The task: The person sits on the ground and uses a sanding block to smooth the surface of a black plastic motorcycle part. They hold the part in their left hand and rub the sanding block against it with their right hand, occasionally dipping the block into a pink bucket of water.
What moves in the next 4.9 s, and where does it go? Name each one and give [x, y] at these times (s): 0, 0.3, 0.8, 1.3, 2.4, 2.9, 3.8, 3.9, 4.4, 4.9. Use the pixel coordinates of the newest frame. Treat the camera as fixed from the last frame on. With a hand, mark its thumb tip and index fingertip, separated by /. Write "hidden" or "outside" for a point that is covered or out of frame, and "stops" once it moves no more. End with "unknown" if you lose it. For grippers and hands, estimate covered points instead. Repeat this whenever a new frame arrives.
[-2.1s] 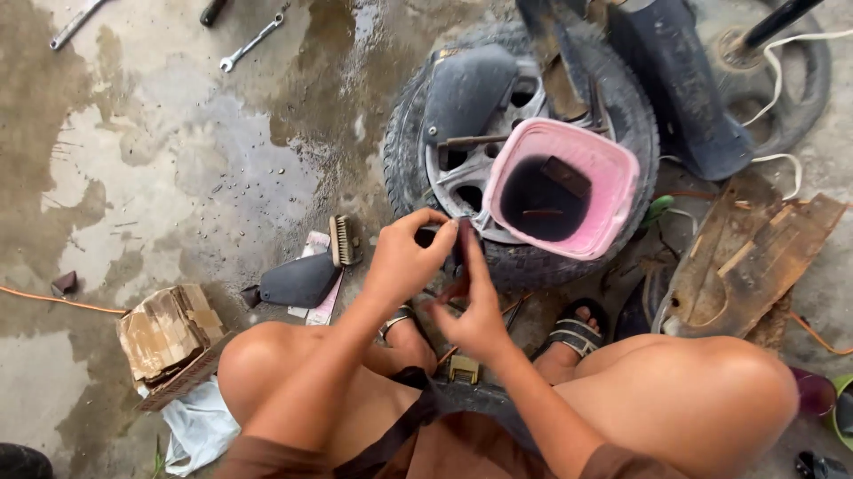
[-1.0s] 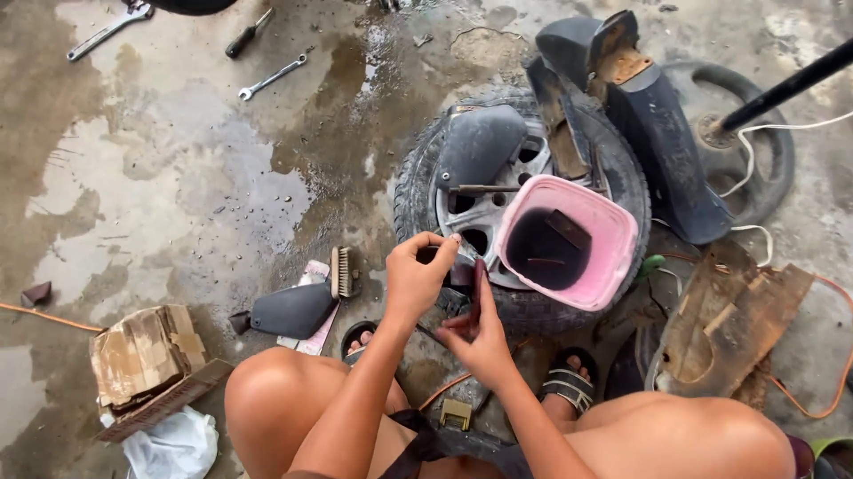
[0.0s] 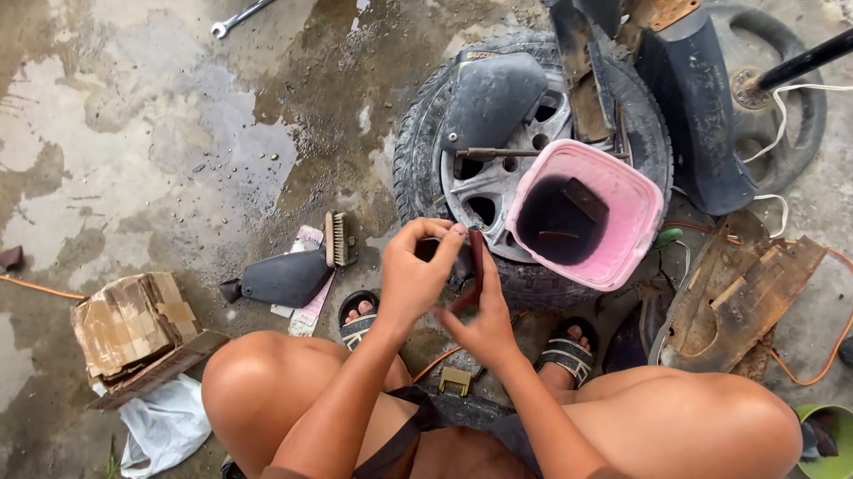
black plastic motorcycle part: [456, 262] [441, 262] [440, 262] [443, 261] [452, 270] [457, 273] [455, 268] [456, 268] [450, 269] [438, 274]
reddish sanding block: [475, 266] [464, 270] [452, 286] [469, 277] [477, 285] [482, 277] [474, 283] [475, 287] [477, 281] [474, 278]
left hand: [460, 228]/[451, 242] [431, 235]/[424, 245] [425, 232]/[423, 243] [427, 239]/[424, 238] [426, 255]/[429, 253] [437, 257]/[440, 256] [441, 261]/[444, 258] [439, 260]/[444, 257] [429, 262]/[436, 247] [404, 264]/[410, 250]
right hand: [433, 305]/[479, 236] [428, 307]/[468, 239] [412, 335]/[455, 256] [422, 312]/[470, 241] [445, 317]/[485, 261] [465, 300]/[476, 273] [486, 294]/[471, 276] [487, 301]/[468, 288] [489, 290]/[472, 275] [484, 287]/[467, 274]

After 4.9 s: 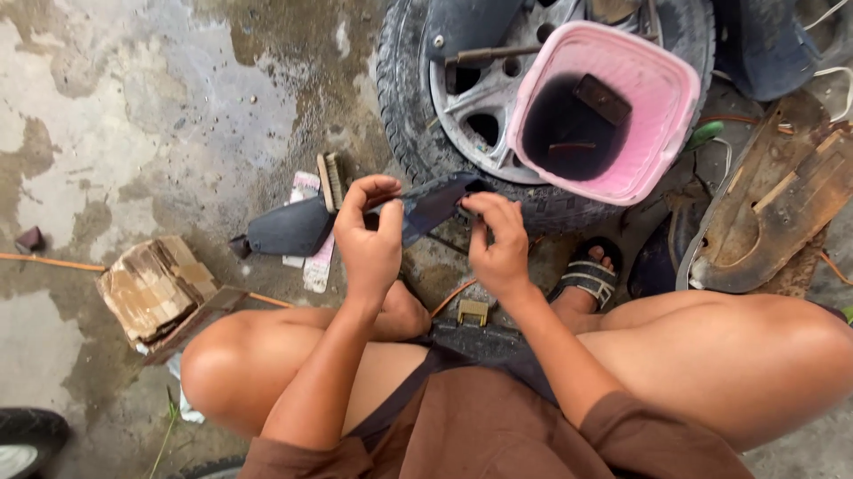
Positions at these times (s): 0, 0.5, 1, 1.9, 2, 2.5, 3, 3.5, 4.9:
reddish sanding block: [471, 208] [478, 219] [477, 210] [466, 221] [477, 214] [475, 220] [463, 226] [451, 224] [479, 213]
left hand: [388, 200]/[393, 183] [402, 206]/[412, 199] [403, 205]/[413, 201] [413, 200]/[420, 209] [409, 200]/[417, 208] [432, 208]/[421, 225] [412, 200]/[410, 230] [406, 196]/[403, 229] [419, 197]/[415, 227]
right hand: [484, 217]/[462, 204] [472, 222]/[469, 207] [471, 227]/[471, 208] [459, 236]/[453, 226] [476, 226]/[468, 217] [474, 233]/[462, 223] [471, 245]/[448, 229] [464, 252]/[437, 229] [490, 226]/[476, 210]

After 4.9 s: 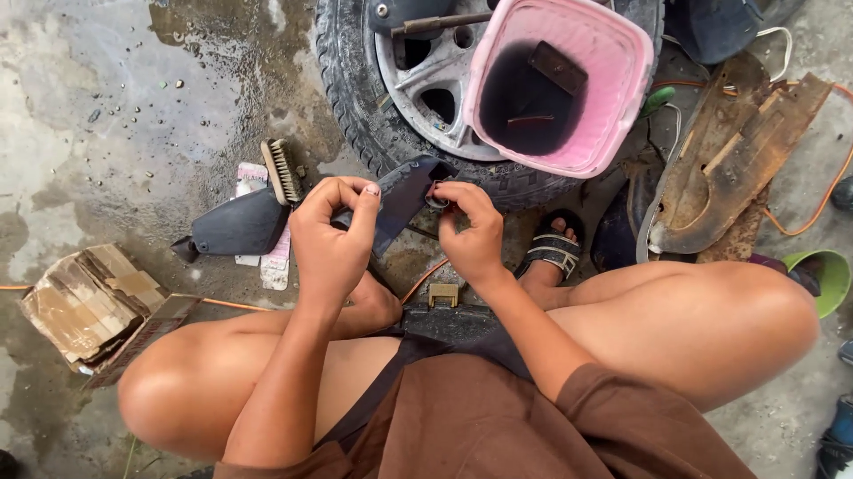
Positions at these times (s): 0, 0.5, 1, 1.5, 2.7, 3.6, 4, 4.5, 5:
reddish sanding block: [437, 196] [436, 194] [423, 205] [417, 216] [428, 213] [439, 210] [423, 228] stops
left hand: [368, 185]/[368, 219] [365, 188]/[364, 222] [367, 189]/[368, 224] [374, 192]/[373, 226] [369, 191]/[367, 225] [368, 197]/[358, 234] stops
right hand: [450, 207]/[433, 192] [445, 209]/[428, 200] [429, 228]/[410, 223] [421, 234]/[404, 226] [434, 226]/[413, 217] [445, 220]/[427, 211] [429, 239]/[408, 229] stops

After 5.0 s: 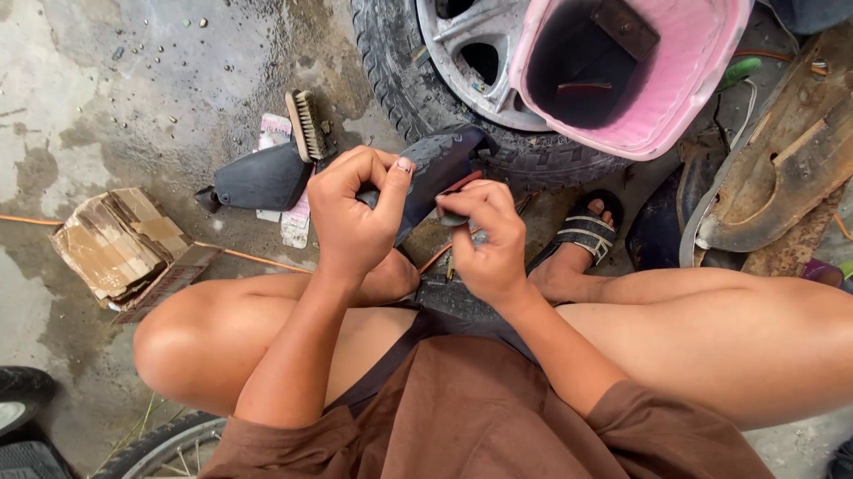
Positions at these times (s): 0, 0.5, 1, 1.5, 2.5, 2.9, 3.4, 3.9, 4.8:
black plastic motorcycle part: [425, 173] [426, 172] [427, 170] [418, 171] [452, 164] [442, 162] [457, 145] [461, 140] [454, 144]
reddish sanding block: [456, 201] [465, 186] [478, 177] [479, 174] [493, 179] [504, 166] [494, 151] [482, 157] [493, 139]
left hand: [398, 154]/[385, 203] [401, 152]/[387, 201] [396, 149]/[387, 198] [389, 146]/[380, 195] [413, 130]/[423, 148] [429, 180]/[417, 148] [440, 148]/[425, 116] [443, 145]/[436, 135] [427, 136]/[427, 136]
right hand: [459, 211]/[436, 201] [469, 205]/[446, 191] [485, 191]/[463, 178] [483, 181]/[466, 169] [487, 185]/[481, 168] [498, 178]/[494, 160] [499, 166]/[484, 149] [477, 193]/[462, 169] [460, 197]/[457, 151]

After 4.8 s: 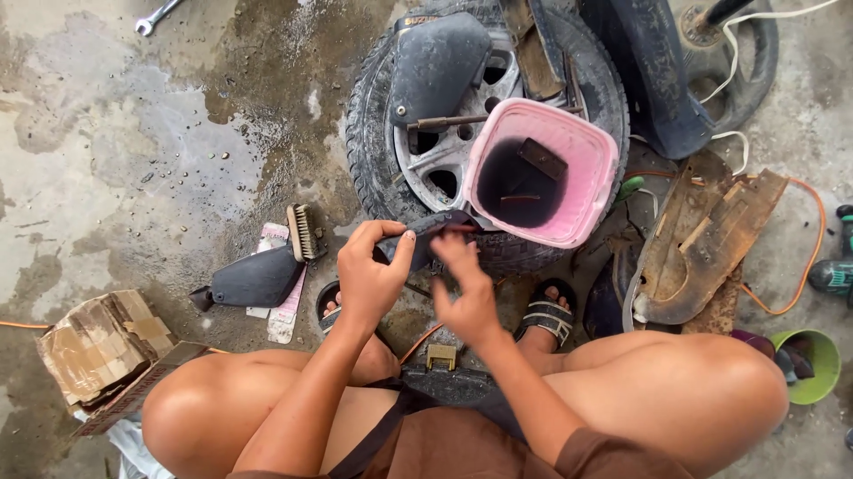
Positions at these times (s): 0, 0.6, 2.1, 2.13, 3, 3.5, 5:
reddish sanding block: [454, 234] [436, 238] [461, 229] [453, 230] [434, 240] [436, 242] [458, 238]
left hand: [405, 231]/[405, 231] [393, 229]/[400, 235] stops
right hand: [432, 279]/[428, 243] [419, 291]/[411, 255] [447, 265]/[441, 238] [438, 273]/[432, 245] [430, 289]/[416, 261] [429, 286]/[420, 255] [448, 260]/[447, 243]

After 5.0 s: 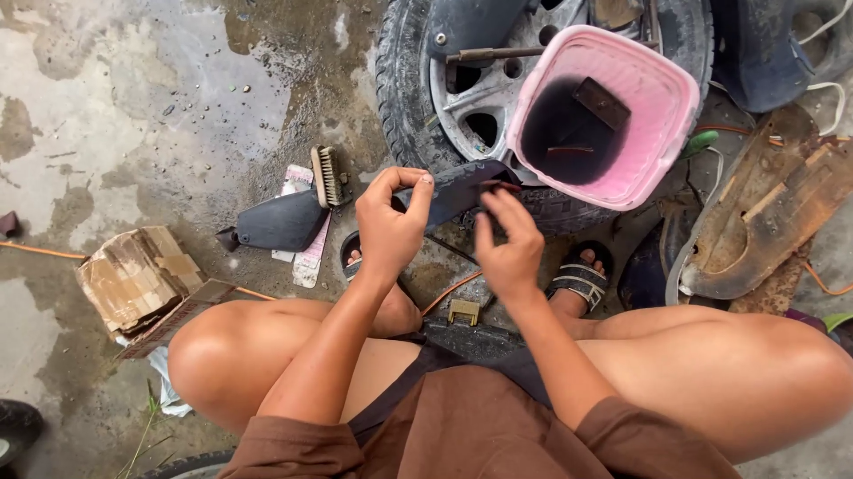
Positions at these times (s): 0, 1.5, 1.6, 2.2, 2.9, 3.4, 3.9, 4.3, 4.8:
black plastic motorcycle part: [450, 193] [464, 182] [467, 185] [464, 186] [467, 187] [466, 188] [469, 190] [467, 189] [460, 192]
reddish sanding block: [493, 192] [503, 186] [492, 198] [491, 199] [494, 199] [502, 201] [503, 200] [475, 218] [494, 202]
left hand: [420, 176]/[428, 189] [462, 183]/[449, 176] [468, 192]/[454, 181] [455, 190]/[449, 185] [443, 183]/[445, 180] [446, 186]/[447, 180] [453, 198]/[453, 188] [447, 196]/[451, 189] [439, 198]/[442, 187]
right hand: [480, 215]/[481, 196] [497, 204]/[493, 189] [480, 221]/[482, 200] [493, 220]/[481, 207] [485, 227]/[477, 207] [497, 218]/[489, 207] [505, 214]/[496, 200] [477, 230]/[465, 216] [493, 216]/[485, 201]

